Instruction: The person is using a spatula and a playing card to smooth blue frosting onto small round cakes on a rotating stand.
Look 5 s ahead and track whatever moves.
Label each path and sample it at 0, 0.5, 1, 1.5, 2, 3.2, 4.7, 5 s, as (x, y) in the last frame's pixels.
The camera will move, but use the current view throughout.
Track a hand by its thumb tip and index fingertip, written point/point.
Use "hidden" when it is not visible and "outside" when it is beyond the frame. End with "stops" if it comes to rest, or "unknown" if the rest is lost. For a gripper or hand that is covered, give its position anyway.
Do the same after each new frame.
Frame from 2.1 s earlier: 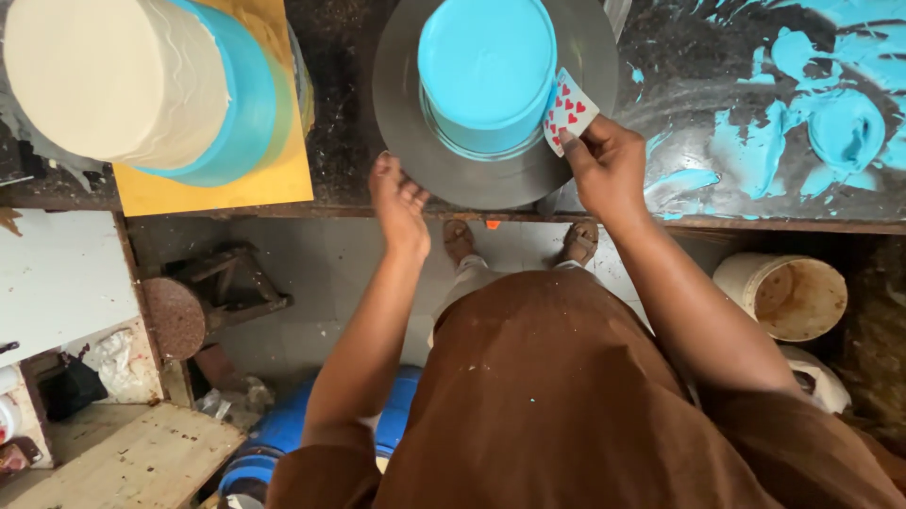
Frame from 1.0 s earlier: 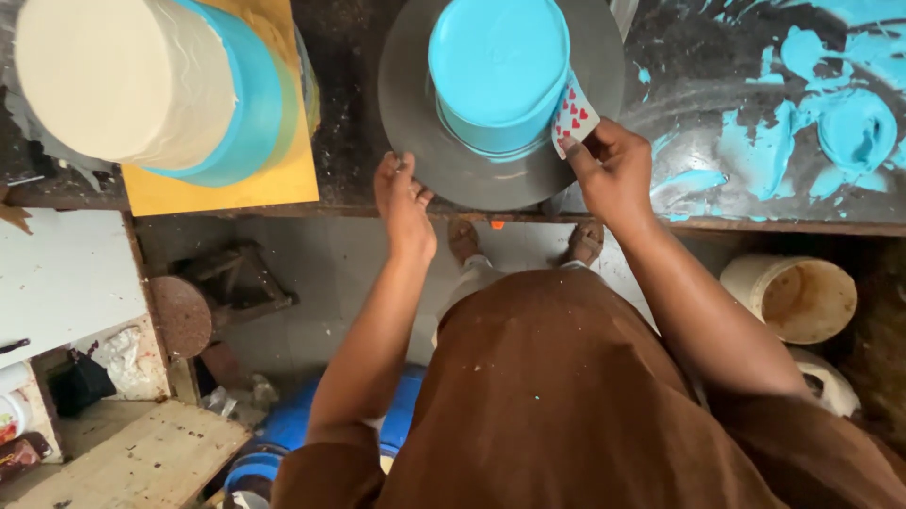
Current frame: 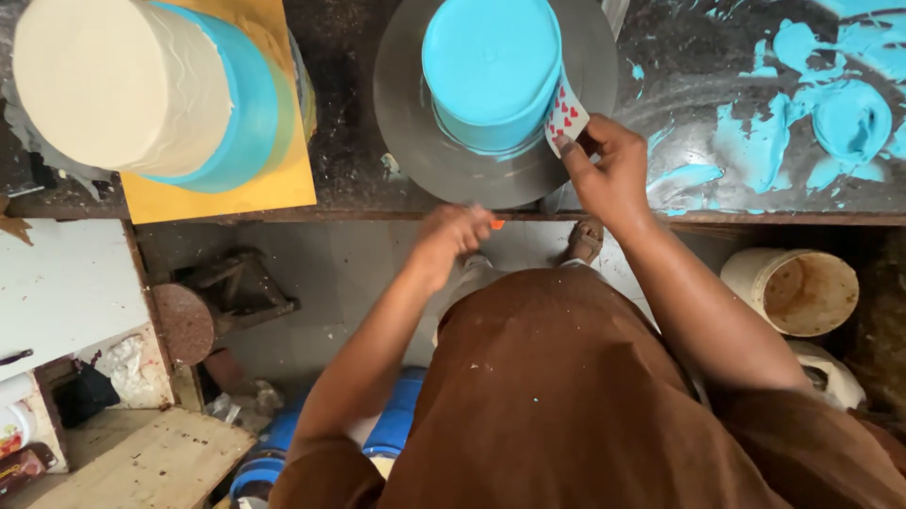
red hearts playing card: (565, 115) (570, 115) (568, 110) (562, 118) (565, 130) (564, 145) (673, 87) (602, 84)
round grey cake turntable: (495, 89) (503, 91) (498, 91) (497, 94) (501, 93) (504, 94) (486, 65) (476, 74)
small blue frosted cake: (491, 71) (493, 71) (493, 67) (487, 72) (498, 69) (502, 67) (473, 45) (464, 50)
left hand: (475, 208)/(478, 211) (425, 176)/(425, 180) (468, 207)/(478, 215) (445, 186)/(448, 193) (414, 179)/(414, 178) (441, 210)/(446, 203) (388, 121)/(370, 117) (370, 86)/(342, 81)
right hand: (563, 142)/(563, 139) (567, 141)/(566, 138) (567, 139)/(570, 136) (561, 147)/(563, 143) (563, 154)/(565, 143) (566, 169)/(567, 155) (683, 101)/(686, 63) (603, 99)/(595, 90)

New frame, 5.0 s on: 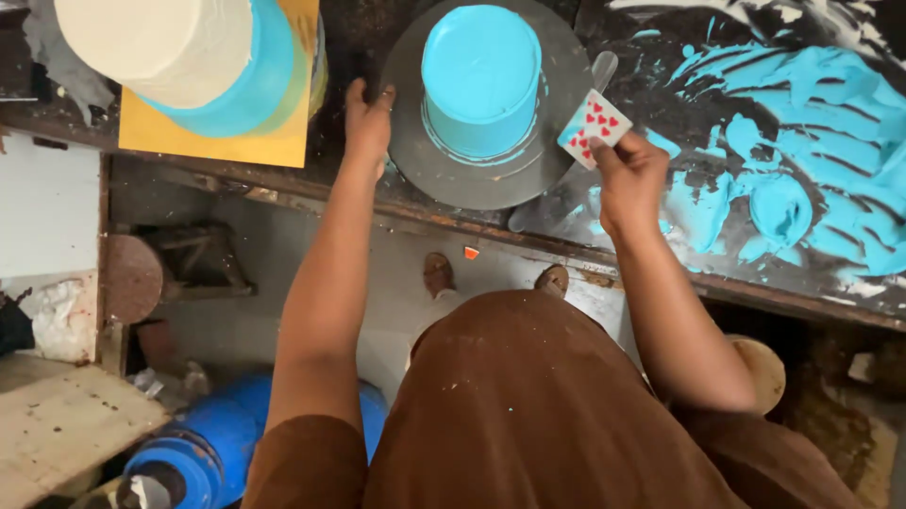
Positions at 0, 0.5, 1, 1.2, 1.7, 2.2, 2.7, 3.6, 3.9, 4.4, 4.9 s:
red hearts playing card: (595, 129) (573, 132) (555, 149) (554, 151) (552, 149) (553, 156) (551, 154) (549, 173) (645, 161) (679, 154) (585, 124)
round grey cake turntable: (486, 102) (506, 108) (505, 111) (502, 108) (503, 114) (502, 113) (502, 119) (502, 119) (491, 114) (498, 109) (503, 115)
small blue frosted cake: (480, 79) (512, 87) (507, 90) (505, 90) (502, 91) (503, 93) (498, 97) (499, 95) (486, 94) (500, 91) (508, 96)
left hand: (388, 87)/(362, 78) (480, 233)/(473, 223) (421, 163)/(417, 165) (495, 229)/(491, 233) (454, 193)/(455, 202) (432, 195)/(441, 199) (478, 239)/(487, 238) (434, 195)/(457, 212) (394, 164)/(415, 181) (404, 148)/(410, 152) (421, 154)/(426, 162)
right hand: (593, 142)/(588, 132) (565, 149)/(560, 146) (549, 165)/(543, 158) (548, 169)/(543, 163) (543, 166)/(538, 160) (543, 173)/(540, 175) (540, 173)/(538, 172) (548, 190)/(548, 181) (643, 181)/(643, 157) (671, 170)/(670, 162) (583, 147)/(586, 137)

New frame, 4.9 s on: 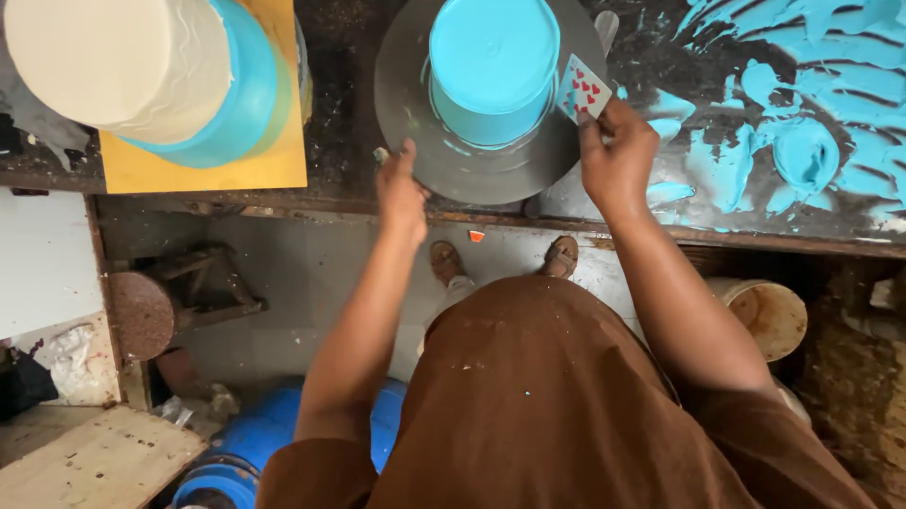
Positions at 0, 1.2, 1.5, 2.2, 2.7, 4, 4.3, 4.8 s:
red hearts playing card: (582, 91) (569, 105) (561, 105) (566, 102) (565, 104) (572, 98) stops
left hand: (410, 146)/(416, 152) (423, 165)/(410, 165) (465, 200)/(461, 207) (401, 153)/(395, 151) (435, 182)/(430, 186) (438, 192)/(434, 197) (452, 206)/(449, 207) (441, 200)/(438, 204)
right hand: (584, 116)/(584, 104) (561, 132)/(559, 121) (555, 132)/(555, 124) (562, 131)/(558, 117) (562, 131)/(558, 120) (571, 131)/(571, 124) (574, 128)/(575, 119) (574, 130)/(578, 126)

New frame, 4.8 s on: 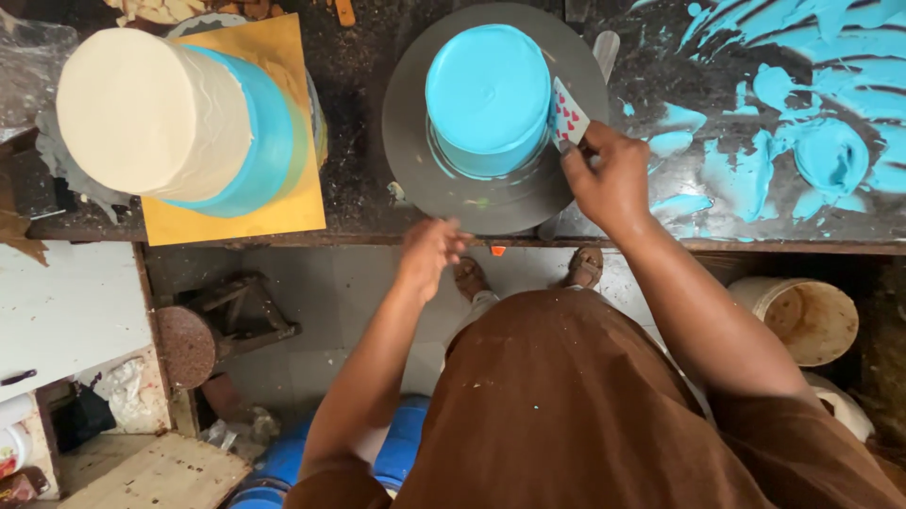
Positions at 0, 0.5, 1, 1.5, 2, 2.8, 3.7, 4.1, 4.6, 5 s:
left hand: (452, 223)/(450, 226) (456, 220)/(451, 224) (445, 219)/(448, 222) (444, 211)/(446, 215) (437, 207)/(435, 212) (448, 207)/(443, 207) (465, 226)/(463, 230) (475, 227)/(471, 233) (483, 233)/(479, 238) (455, 212)/(452, 216)

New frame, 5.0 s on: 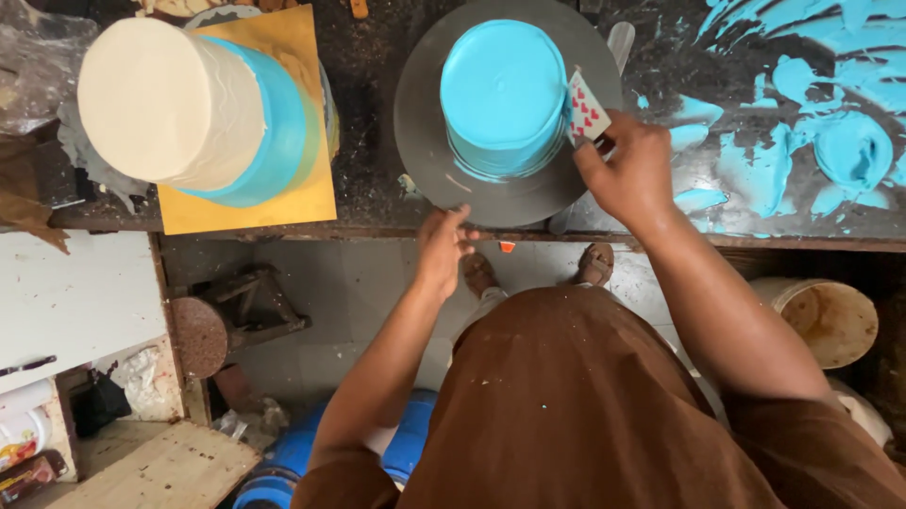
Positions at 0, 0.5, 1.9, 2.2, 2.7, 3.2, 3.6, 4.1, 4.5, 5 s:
left hand: (464, 208)/(461, 213) (465, 211)/(462, 215) (472, 219)/(469, 226) (479, 227)/(479, 232) (480, 230)/(486, 237) (470, 222)/(470, 229) (483, 228)/(481, 231) (480, 232)/(482, 233) (476, 223)/(472, 230) (475, 223)/(476, 230)

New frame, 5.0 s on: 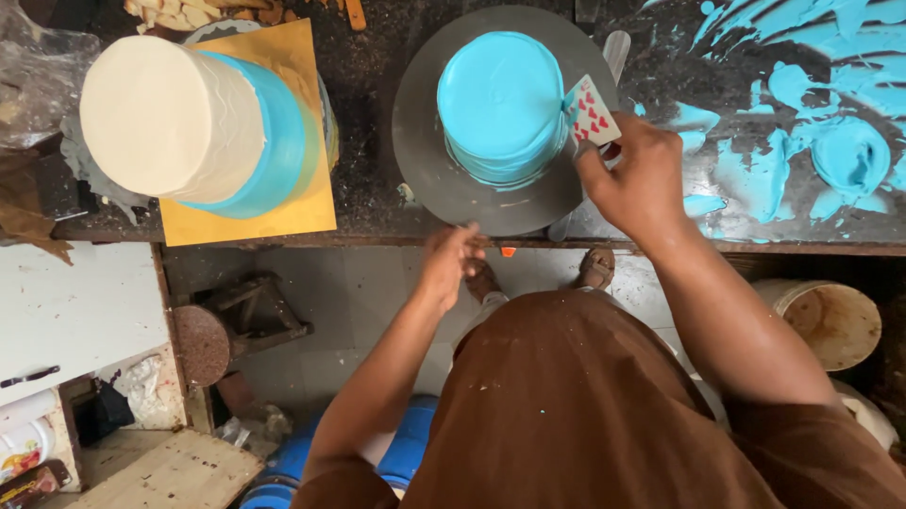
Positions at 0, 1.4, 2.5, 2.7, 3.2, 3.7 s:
red hearts playing card: (590, 115) (592, 117) (582, 125) (588, 122) (592, 122) (709, 77)
left hand: (473, 226)/(474, 233) (476, 227)/(475, 234) (496, 243)/(496, 245) (482, 228)/(482, 235) (480, 228)/(477, 232) (485, 246)/(490, 240)
right hand: (589, 145)/(592, 129) (586, 149)/(592, 130) (583, 154)/(588, 136) (588, 152)/(590, 133) (589, 154)/(594, 135) (717, 101)/(711, 77)

